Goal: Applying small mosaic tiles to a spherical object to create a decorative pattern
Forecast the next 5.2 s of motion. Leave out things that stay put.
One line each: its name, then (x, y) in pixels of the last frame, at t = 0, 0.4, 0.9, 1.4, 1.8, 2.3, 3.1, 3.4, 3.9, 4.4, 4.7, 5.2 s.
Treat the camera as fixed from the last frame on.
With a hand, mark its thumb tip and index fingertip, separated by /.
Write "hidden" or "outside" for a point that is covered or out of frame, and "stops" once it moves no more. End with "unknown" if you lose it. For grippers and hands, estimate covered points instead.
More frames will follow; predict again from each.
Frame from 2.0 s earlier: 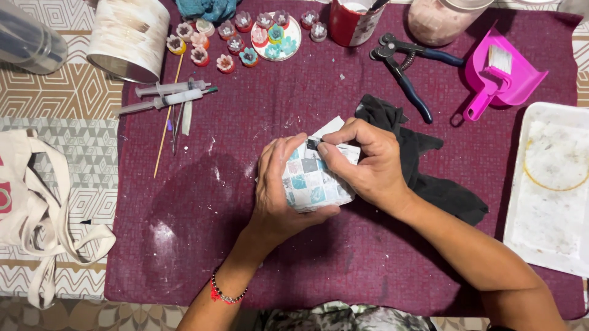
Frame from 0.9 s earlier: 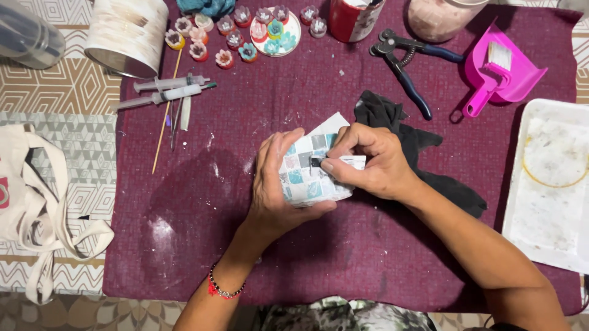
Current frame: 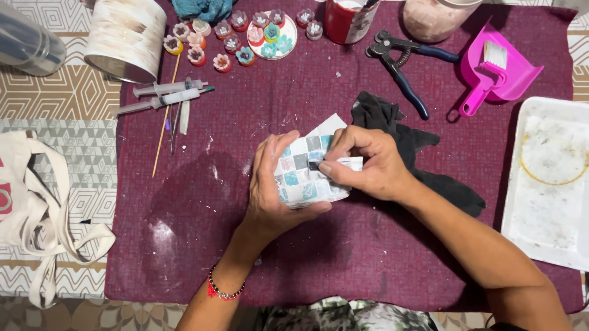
small blue and white scraper card: (335, 167) (335, 157) (332, 163) (330, 171) (329, 158) (333, 158) (335, 166) (331, 158) (331, 153) (329, 173) (334, 173) (327, 172)
right hand: (321, 167)/(333, 165) (325, 155)/(334, 153) (318, 161)/(329, 157) (315, 170)/(325, 168) (318, 158)/(327, 151) (321, 157)/(330, 151) (322, 170)/(331, 164) (319, 159)/(329, 156) (320, 155)/(329, 151) (343, 188)/(330, 178) (341, 181)/(332, 178) (335, 183)/(324, 178)

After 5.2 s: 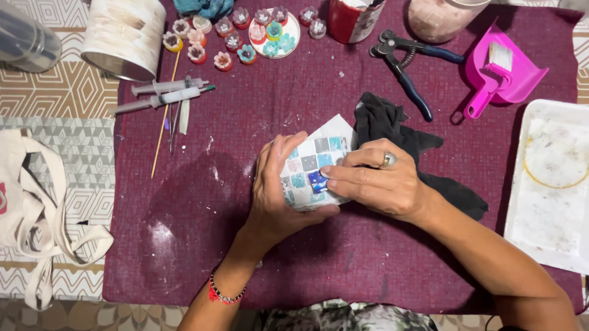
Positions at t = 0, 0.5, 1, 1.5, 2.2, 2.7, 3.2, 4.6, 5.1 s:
small blue and white scraper card: (332, 177) (335, 176) (338, 177) (340, 177) (339, 176) (338, 157) (339, 173) stops
right hand: (341, 188)/(330, 182) (348, 188)/(333, 180) (352, 190)/(337, 183) (349, 187)/(342, 180) (348, 186)/(339, 179) (337, 158)/(331, 144) (333, 177)/(329, 165) (327, 181)/(322, 168) (328, 180)/(323, 168)

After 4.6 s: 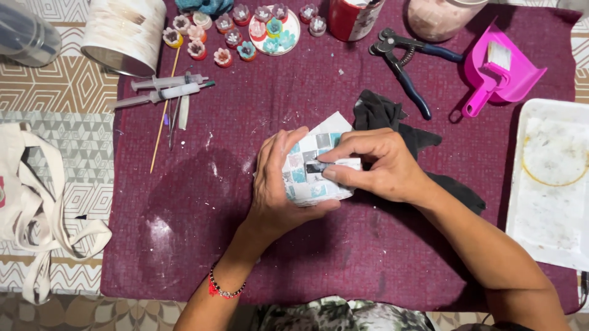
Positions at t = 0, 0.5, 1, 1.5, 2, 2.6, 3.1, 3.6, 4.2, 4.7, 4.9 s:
small blue and white scraper card: (333, 170) (334, 170) (333, 170) (329, 174) (340, 159) (338, 157) (339, 158) (341, 161) (338, 156) (340, 158) (341, 165)
right hand: (327, 175)/(321, 163) (328, 175)/(322, 163) (325, 174)/(325, 163) (321, 180)/(319, 166) (333, 159)/(335, 150) (332, 157)/(334, 147) (332, 159)/(334, 150) (332, 164)/(335, 156) (334, 157)/(336, 147) (335, 159)/(340, 151) (330, 167)/(335, 158)

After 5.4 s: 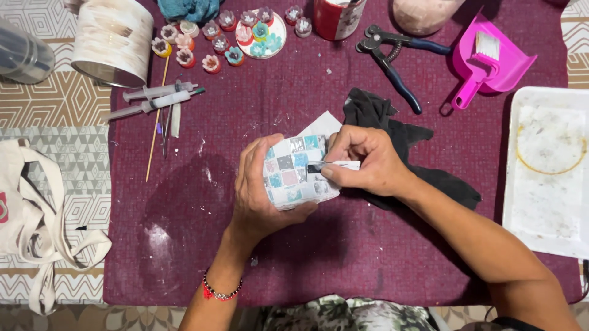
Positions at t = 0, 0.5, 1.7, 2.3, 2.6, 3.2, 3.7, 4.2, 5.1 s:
small blue and white scraper card: (333, 170) (334, 169) (321, 155) (325, 165) (325, 168) (326, 168) (321, 169) (320, 166) (324, 162)
right hand: (321, 174)/(329, 165) (323, 172)/(329, 161) (312, 156)/(310, 143) (316, 165)/(312, 155) (316, 168)/(312, 158) (317, 166)/(314, 156) (314, 168)/(311, 159) (310, 169)/(309, 157) (313, 165)/(313, 153)

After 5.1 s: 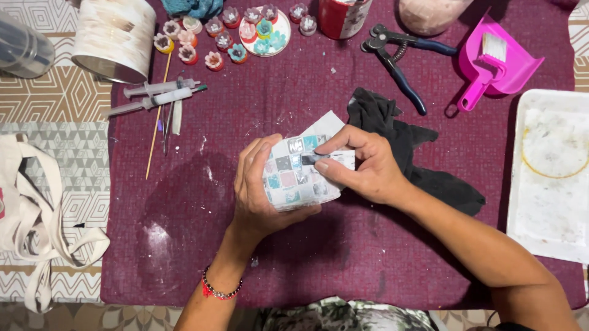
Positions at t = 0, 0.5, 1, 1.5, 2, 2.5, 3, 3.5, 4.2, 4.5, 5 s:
small blue and white scraper card: (329, 162) (328, 159) (333, 140) (331, 143) (325, 186) (319, 194) (318, 189) (314, 194) stops
left hand: (329, 205)/(269, 144) (329, 204)/(268, 145) (325, 205)/(309, 162) (322, 213)/(315, 177) (326, 209)/(278, 140) stops
right hand: (317, 165)/(317, 152) (319, 162)/(318, 148) (329, 142)/(324, 122) (324, 149)/(321, 125) (328, 188)/(318, 186) (318, 192)/(322, 198) (315, 186)/(320, 190) (311, 197)/(316, 198) (313, 197)/(317, 202) (309, 192)/(315, 199) (313, 195)/(312, 196)

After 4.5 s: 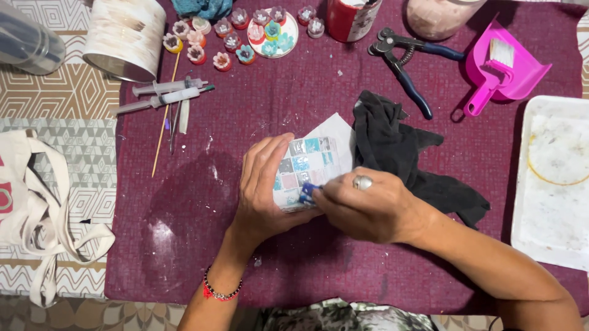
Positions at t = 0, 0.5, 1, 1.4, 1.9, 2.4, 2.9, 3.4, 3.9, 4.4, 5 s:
small blue and white scraper card: (318, 196) (318, 193) (316, 193) (318, 195) (319, 189) (320, 185) (346, 150) (347, 154) (340, 161) (335, 165) (338, 165)
left hand: (330, 199)/(287, 142) (331, 204)/(287, 142) (333, 207)/(288, 143) (333, 208)/(287, 142) (333, 207)/(287, 143) (333, 208)/(288, 143) (322, 211)/(316, 174) (323, 205)/(304, 181) (327, 195)/(270, 141) (325, 203)/(277, 139) (326, 198)/(283, 136)
right hand: (315, 193)/(320, 200) (319, 196)/(317, 197) (320, 195)/(313, 194) (323, 195)/(315, 197) (323, 190)/(314, 190) (328, 185)/(319, 189) (342, 149)/(340, 154) (341, 153)/(339, 157) (336, 165)/(333, 144) (321, 172)/(322, 154) (323, 171)/(325, 157)

